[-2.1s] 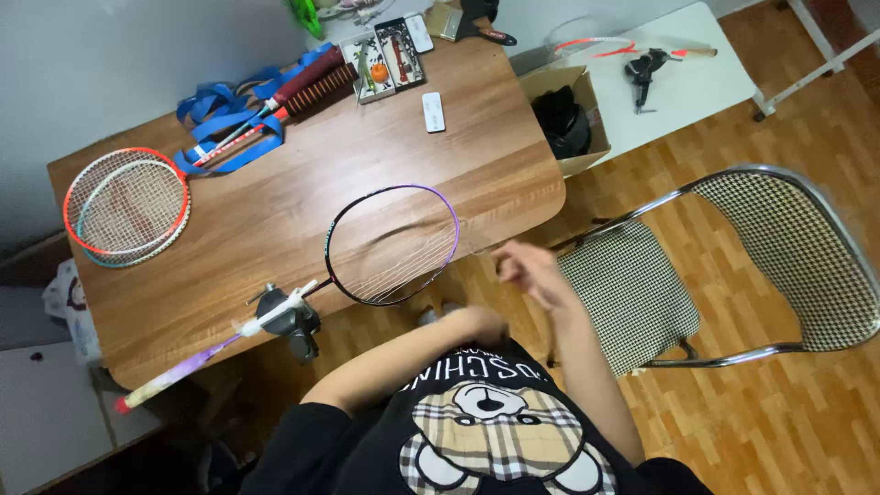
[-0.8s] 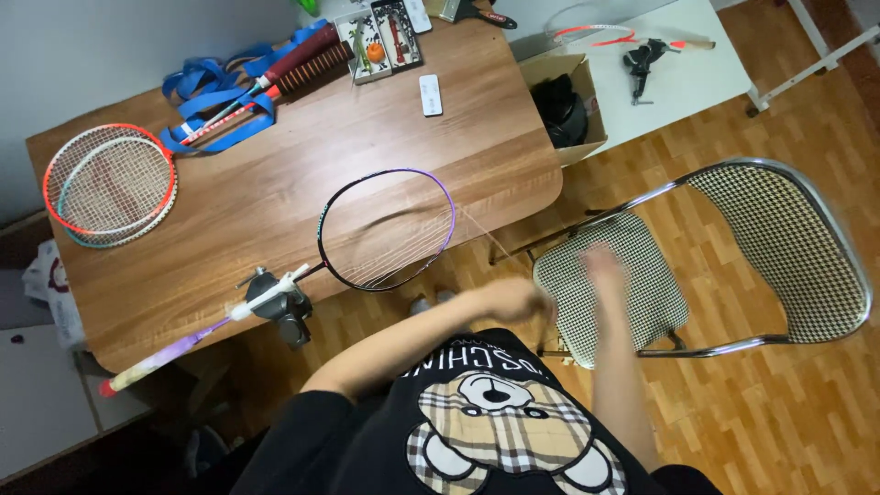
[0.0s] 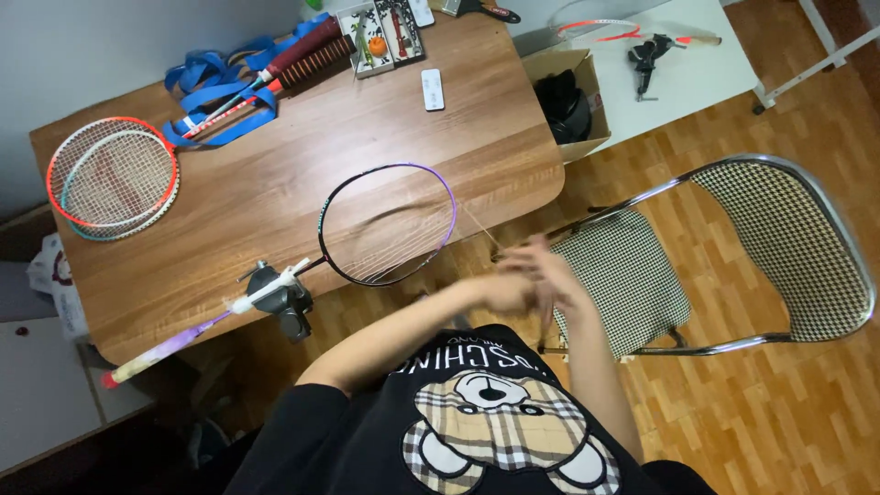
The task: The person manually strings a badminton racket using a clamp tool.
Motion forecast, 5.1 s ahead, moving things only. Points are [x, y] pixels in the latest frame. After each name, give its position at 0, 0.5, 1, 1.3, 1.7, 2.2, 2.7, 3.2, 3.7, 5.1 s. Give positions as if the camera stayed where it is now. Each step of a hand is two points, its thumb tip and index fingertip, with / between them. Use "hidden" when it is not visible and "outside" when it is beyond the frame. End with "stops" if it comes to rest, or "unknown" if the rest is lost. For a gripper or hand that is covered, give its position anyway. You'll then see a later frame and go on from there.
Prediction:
thin beige racket string: [484, 231] [571, 241] [511, 209] [519, 232] [487, 221] [476, 209] [554, 243] [468, 218] [512, 247] [336, 280]
left hand: [526, 305]/[550, 309] [478, 208]/[492, 202] [520, 307]/[533, 307] [495, 220]/[502, 222] [519, 328]/[530, 333] [517, 248]/[535, 242] [495, 207]/[502, 203] [478, 251]/[488, 246] [496, 256]/[493, 262] [321, 290]/[328, 283]
right hand: [525, 248]/[509, 251] [780, 301]/[760, 299] [568, 228]/[568, 226] [574, 233]/[560, 247] [552, 230]/[527, 242] [639, 245]/[622, 248] [726, 239]/[722, 252] [504, 233]/[488, 238] [555, 234]/[567, 235] [337, 256]/[338, 254]

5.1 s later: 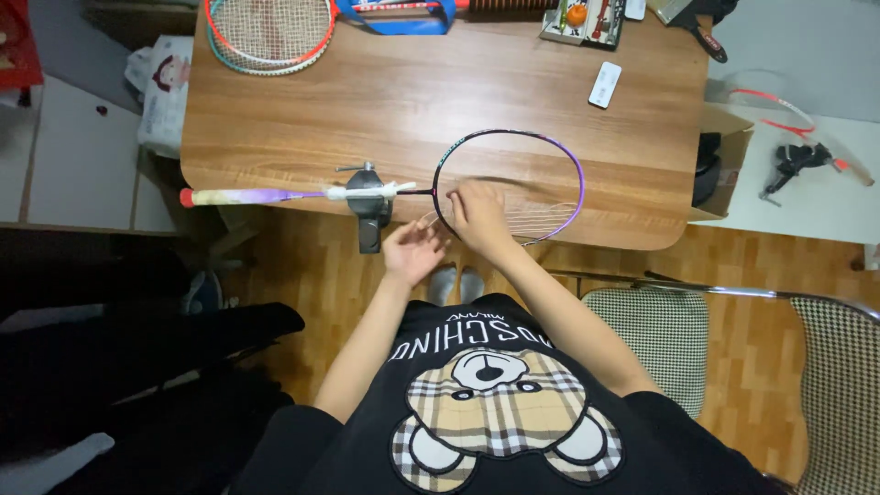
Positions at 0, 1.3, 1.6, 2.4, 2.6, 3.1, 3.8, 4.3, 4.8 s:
thin beige racket string: [435, 220] [339, 275] [405, 242] [408, 237] [370, 227] [418, 247] [407, 259] [324, 266] [364, 229]
left hand: [412, 222]/[422, 218] [248, 319]/[261, 331] [365, 261]/[394, 268] [392, 279]/[402, 271] [327, 266]/[330, 253] [387, 287]/[400, 276] [364, 285]/[376, 272] [187, 299]/[192, 290] [321, 261]/[335, 252]
right hand: [452, 198]/[452, 198] [400, 204]/[385, 199] [374, 351]/[362, 359] [368, 339]/[358, 346] [360, 312]/[349, 306] [356, 356]/[351, 361] [346, 345]/[346, 354] [434, 220]/[425, 212] [358, 302]/[347, 289]

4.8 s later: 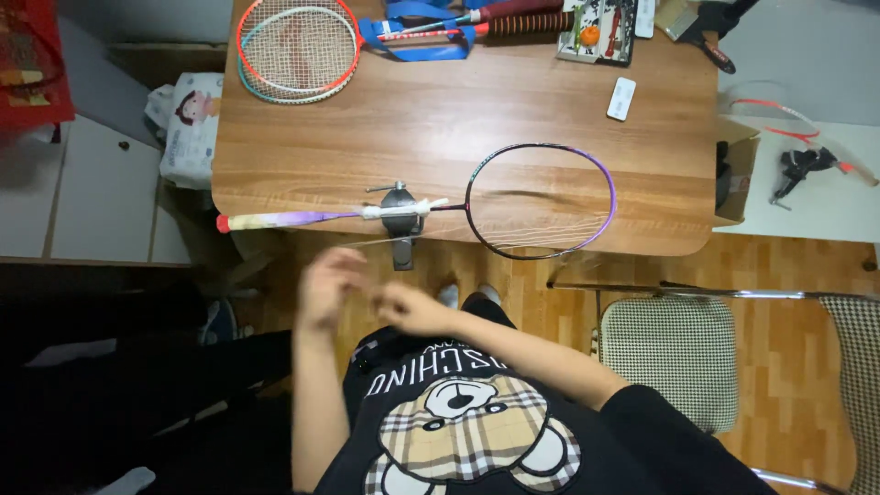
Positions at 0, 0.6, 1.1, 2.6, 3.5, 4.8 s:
thin beige racket string: [385, 241] [448, 255] [352, 263] [346, 251] [451, 228] [404, 231]
left hand: [345, 275]/[359, 265] [428, 291]/[442, 289] [222, 288]/[229, 284] [210, 270]/[217, 262] [362, 249]/[351, 230] [393, 242]/[395, 239]
right hand: [381, 314]/[370, 302] [389, 348]/[371, 350] [428, 249]/[419, 244] [448, 222]/[437, 216] [427, 230]/[416, 235] [422, 223]/[411, 225]

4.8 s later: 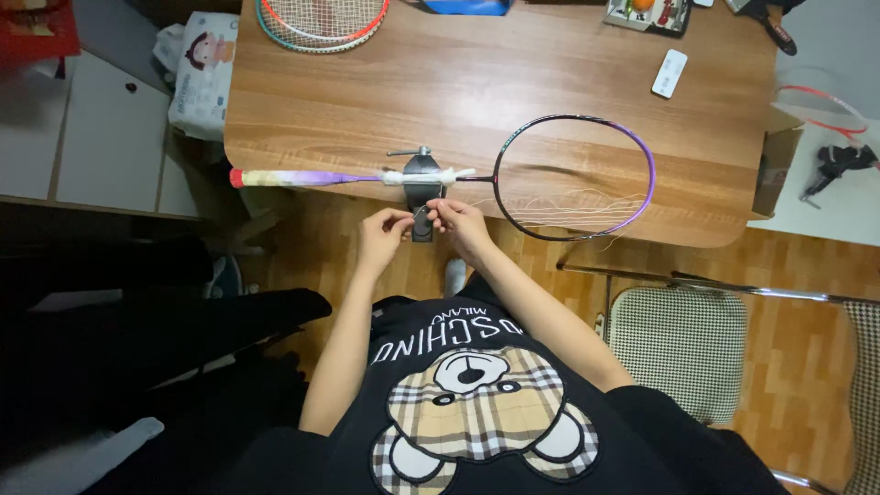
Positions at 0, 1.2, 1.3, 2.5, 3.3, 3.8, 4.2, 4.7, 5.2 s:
thin beige racket string: [421, 210] [431, 210] [428, 210] [432, 216] [403, 231] [427, 214] [460, 227] [400, 229] [448, 252]
left hand: [409, 220]/[411, 217] [385, 299]/[379, 295] [386, 281]/[385, 270] [357, 245]/[349, 238] [310, 294]/[311, 293] [418, 224]/[413, 217] [436, 249]/[441, 229] [343, 217]/[349, 222] [375, 260]/[379, 255]
right hand: [440, 203]/[429, 204] [450, 212]/[446, 219] [449, 212]/[446, 218] [452, 216]/[450, 222] [452, 206]/[449, 214] [436, 213]/[440, 221] [388, 292]/[384, 286] [403, 270]/[402, 234] [406, 330]/[389, 329]

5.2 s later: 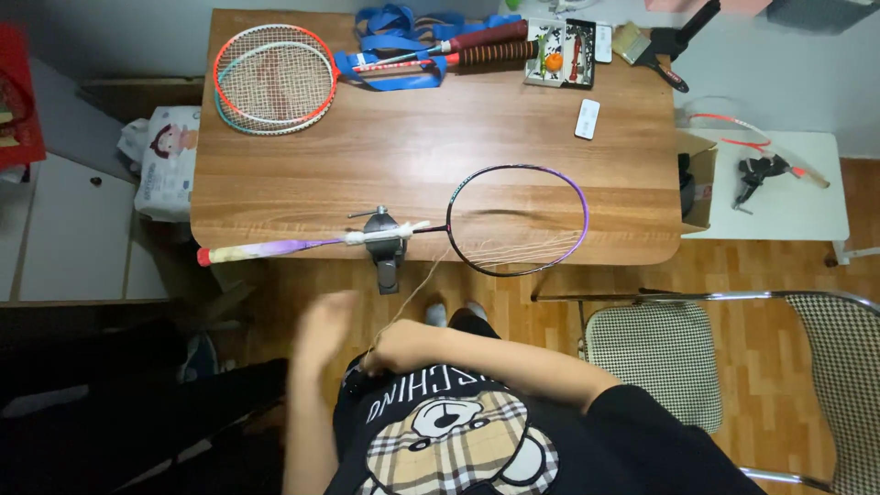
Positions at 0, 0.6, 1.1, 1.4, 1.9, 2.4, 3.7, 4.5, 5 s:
thin beige racket string: [417, 285] [285, 297] [527, 246] [529, 248] [523, 246] [605, 263] [584, 295] [599, 277] [588, 285]
left hand: [346, 301]/[351, 296] [200, 308]/[202, 305] [379, 263]/[375, 268] [474, 248]/[468, 244] [501, 270]/[493, 268] [587, 271]/[593, 261] [566, 251]/[572, 248] [571, 270]/[567, 254] [596, 362]/[596, 361]
right hand: [383, 366]/[367, 368] [433, 291]/[421, 284] [570, 248]/[562, 250] [581, 239]/[575, 239] [567, 229]/[563, 234] [657, 292]/[654, 306] [658, 361]/[662, 374] [638, 319]/[639, 331] [618, 304]/[590, 311]

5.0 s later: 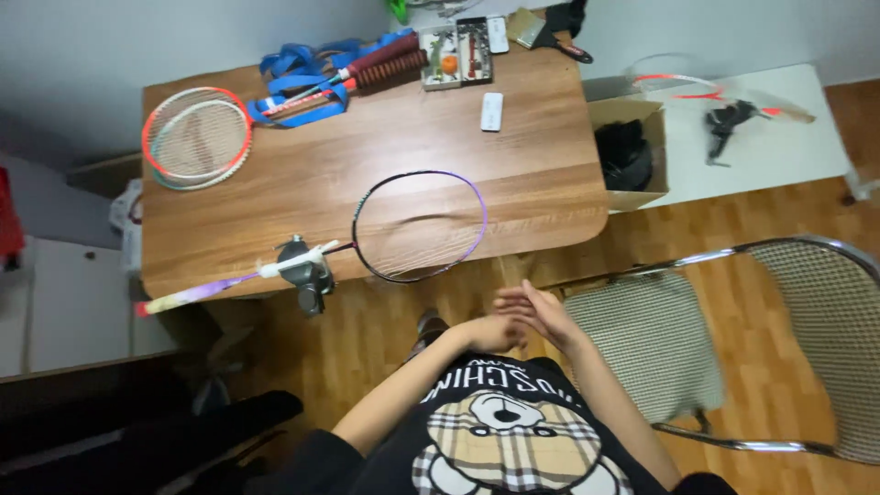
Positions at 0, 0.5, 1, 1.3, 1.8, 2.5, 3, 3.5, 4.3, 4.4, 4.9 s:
thin beige racket string: [502, 268] [517, 271] [481, 244] [552, 260] [483, 259] [493, 247] [525, 250] [487, 260] [481, 255] [475, 250] [520, 261]
left hand: [525, 343]/[530, 343] [476, 247]/[478, 235] [502, 354]/[500, 354] [464, 307]/[460, 303] [511, 344]/[524, 353] [496, 267]/[506, 267] [475, 276]/[481, 271] [518, 350]/[524, 354] [526, 356]/[534, 357] [517, 360]/[526, 361] [484, 245]/[495, 252]
right hand: [528, 282]/[503, 294] [597, 330]/[600, 336] [515, 264]/[498, 269] [619, 280]/[617, 292] [524, 277]/[499, 290] [570, 311]/[579, 320] [557, 262]/[557, 267] [525, 278]/[506, 286] [519, 269]/[502, 277] [490, 279]/[478, 284] [656, 307]/[653, 302]

